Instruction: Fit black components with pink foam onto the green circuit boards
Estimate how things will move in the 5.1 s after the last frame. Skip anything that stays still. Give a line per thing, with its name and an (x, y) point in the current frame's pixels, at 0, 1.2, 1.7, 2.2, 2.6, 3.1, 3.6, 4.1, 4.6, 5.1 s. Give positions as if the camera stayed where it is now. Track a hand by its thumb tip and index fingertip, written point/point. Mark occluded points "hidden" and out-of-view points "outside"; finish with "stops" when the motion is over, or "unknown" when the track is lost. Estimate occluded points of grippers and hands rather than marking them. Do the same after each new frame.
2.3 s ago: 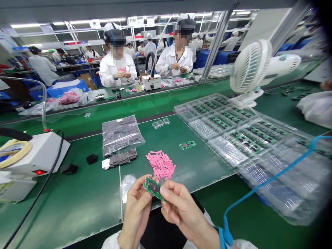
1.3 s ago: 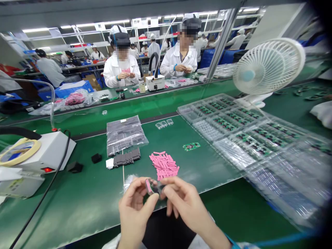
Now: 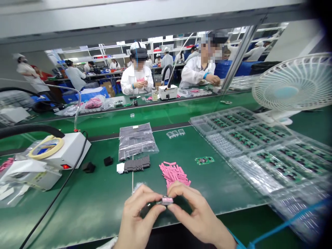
green circuit board: (165, 201) (168, 140) (132, 110) (133, 111) (134, 109) (129, 110) stops
small black glass panel: hidden hidden hidden hidden hidden hidden hidden (105, 164) (117, 169) (146, 188)
left hand: (163, 203)/(166, 201) (160, 158)/(158, 153) (130, 115)/(129, 115) (130, 116)/(128, 115) (131, 115)/(130, 114) (110, 155)/(108, 155) (113, 166)/(111, 162) (112, 162)/(111, 161) (116, 167)/(117, 169) (145, 194)/(147, 182)
right hand: (171, 203)/(171, 204) (160, 153)/(161, 153) (170, 148)/(163, 150) (169, 148)/(164, 151) (169, 150)/(165, 154) (165, 151)/(163, 154) (165, 150)/(163, 151) (164, 151)/(162, 152) (159, 159)/(159, 164) (150, 189)/(151, 198)

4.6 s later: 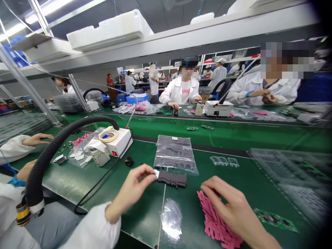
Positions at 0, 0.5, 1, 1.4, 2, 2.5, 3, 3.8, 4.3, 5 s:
small black glass panel: (155, 176) (183, 213) (180, 220) (179, 219) (178, 218) (178, 217) (177, 217) (176, 220) (186, 233) (187, 239)
left hand: (155, 174)/(155, 176) (179, 219)/(185, 206) (177, 221)/(181, 209) (175, 221)/(180, 208) (174, 221)/(180, 209) (175, 221)/(181, 209) (174, 220)/(178, 209) (172, 220)/(164, 202) (179, 226)/(178, 224) (181, 227)/(177, 229)
right hand: (203, 187)/(201, 192) (188, 216)/(186, 228) (184, 221)/(179, 227) (185, 222)/(179, 226) (183, 222)/(179, 227) (183, 221)/(179, 228) (190, 218)/(187, 226) (178, 228)/(170, 209) (181, 244)/(181, 222) outside/(181, 227)

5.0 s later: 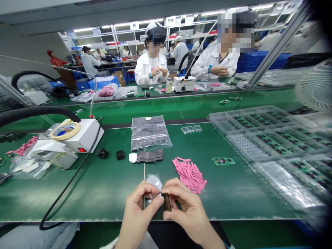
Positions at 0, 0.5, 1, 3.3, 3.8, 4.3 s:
small black glass panel: (167, 202) (167, 194) (178, 193) hidden hidden (180, 193)
clear plastic frame: (79, 111) (79, 111) hidden hidden (121, 109) (158, 134)
left hand: (161, 195)/(158, 198) (152, 186)/(154, 192) (146, 191)/(164, 182) (123, 106)/(121, 104) (124, 108)/(121, 107) (151, 136)/(148, 132)
right hand: (161, 216)/(160, 196) (163, 198)/(165, 190) (173, 199)/(175, 193) unknown

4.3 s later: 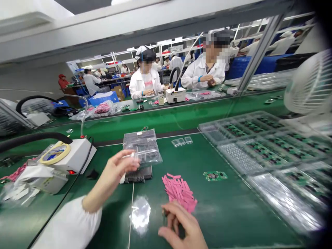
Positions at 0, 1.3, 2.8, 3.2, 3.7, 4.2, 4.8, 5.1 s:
clear plastic frame: (134, 156) (165, 223) (161, 221) (162, 224) (163, 227) (162, 224) (152, 228) (146, 231)
pink foam strip: hidden hidden (184, 191) (165, 211) (163, 212) stops
left hand: (135, 155)/(135, 150) (164, 216)/(167, 206) (161, 215)/(166, 207) (162, 216)/(168, 207) (162, 220)/(169, 213) (161, 219)/(166, 209) (160, 218)/(166, 209) (158, 219)/(165, 210)
right hand: (160, 227)/(160, 212) (186, 210)/(181, 199) (186, 193)/(187, 204) (171, 210)/(173, 223) (167, 210)/(171, 219) (206, 175)/(204, 176) (166, 172)/(163, 168) (150, 180)/(146, 166)

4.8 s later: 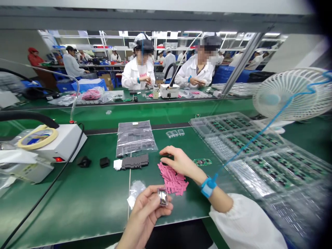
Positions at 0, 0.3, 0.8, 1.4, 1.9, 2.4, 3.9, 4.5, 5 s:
small black glass panel: (163, 198) (162, 198) (162, 199) (153, 196) (156, 202) (153, 207) (157, 211) (155, 209) (158, 203)
clear plastic frame: (163, 198) (162, 198) (162, 199) (153, 196) (156, 202) (153, 207) (157, 210) (158, 210) (160, 207)
pink foam strip: (162, 191) (162, 190) (162, 191) (152, 189) (154, 194) (150, 198) (155, 202) (156, 200) (158, 198)
white plate with black edges: hidden (147, 160) (149, 160) (165, 171) (163, 198) (160, 204) (166, 206) (159, 210) (161, 207)
left hand: (161, 194)/(165, 188) (160, 195)/(164, 189) (159, 195)/(164, 189) (151, 195)/(156, 189) (154, 200)/(156, 192) (151, 204)/(155, 195) (153, 210)/(154, 199) (154, 209)/(154, 198) (159, 206)/(157, 198)
right hand: (162, 158)/(159, 155) (147, 166)/(143, 153) (152, 166)/(144, 155) (163, 177)/(159, 169) (166, 206)/(167, 210) (168, 201)/(164, 211) (169, 216)/(167, 205) (171, 219)/(159, 214) (172, 216)/(159, 215)

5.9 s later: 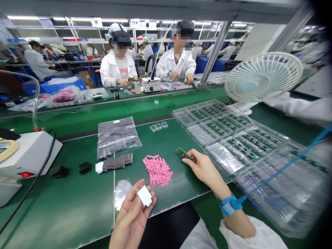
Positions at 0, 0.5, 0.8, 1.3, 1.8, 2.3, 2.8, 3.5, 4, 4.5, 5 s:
green circuit board: (185, 155) (147, 201) (146, 202) (146, 201) (146, 200) (149, 202) (139, 200) (103, 112) (111, 108) (105, 107) (105, 107)
clear plastic frame: (144, 196) (147, 194) (146, 195) (146, 197) (144, 198) (149, 202) (140, 200) (103, 112) (111, 108) (106, 107) (106, 107)
pink foam strip: (141, 187) hidden hidden hidden (141, 197) (152, 202) (149, 198) hidden hidden hidden hidden
row of black-edged white plates: (115, 163) (115, 163) (115, 163) (115, 163) (115, 163) (115, 163) (115, 163) (115, 163) (115, 163) (115, 163) (122, 162)
left hand: (141, 194)/(141, 182) (141, 197)/(139, 184) (140, 198)/(138, 186) (142, 201)/(138, 188) (146, 204)/(138, 186) (147, 207)/(148, 200) (145, 202)/(145, 199) (109, 115)/(106, 115) (113, 111)/(112, 109) (96, 159)/(101, 158) (115, 170)/(121, 156)
right hand: (184, 158)/(190, 162) (152, 205)/(154, 225) (152, 203)/(155, 223) (152, 203)/(157, 224) (153, 202)/(151, 212) (157, 204)/(154, 206) (154, 197)/(151, 203) (138, 154)/(135, 150) (140, 154)/(136, 151) (135, 161)/(130, 150) (128, 167)/(123, 156)

